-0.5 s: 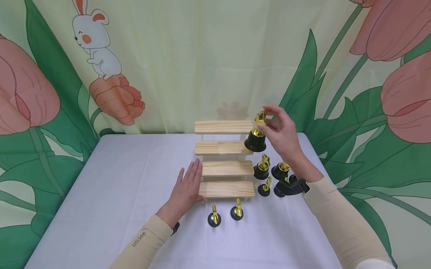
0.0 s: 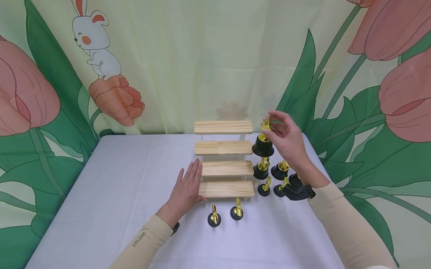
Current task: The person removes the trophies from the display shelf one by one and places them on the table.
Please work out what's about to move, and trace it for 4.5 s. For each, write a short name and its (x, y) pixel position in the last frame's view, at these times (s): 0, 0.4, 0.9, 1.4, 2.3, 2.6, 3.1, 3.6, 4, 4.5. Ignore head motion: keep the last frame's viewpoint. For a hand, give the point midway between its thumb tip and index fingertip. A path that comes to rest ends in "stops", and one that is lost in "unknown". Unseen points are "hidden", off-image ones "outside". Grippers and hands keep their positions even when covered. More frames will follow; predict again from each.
large gold trophy with black base: (264, 140) (268, 144) (274, 147) (281, 153) (293, 162) (299, 165) (304, 173) (305, 181) (305, 187) (301, 193)
right hand: (268, 122) (272, 125) (279, 130) (286, 138) (299, 147) (307, 149) (312, 158) (312, 168) (310, 175) (307, 181)

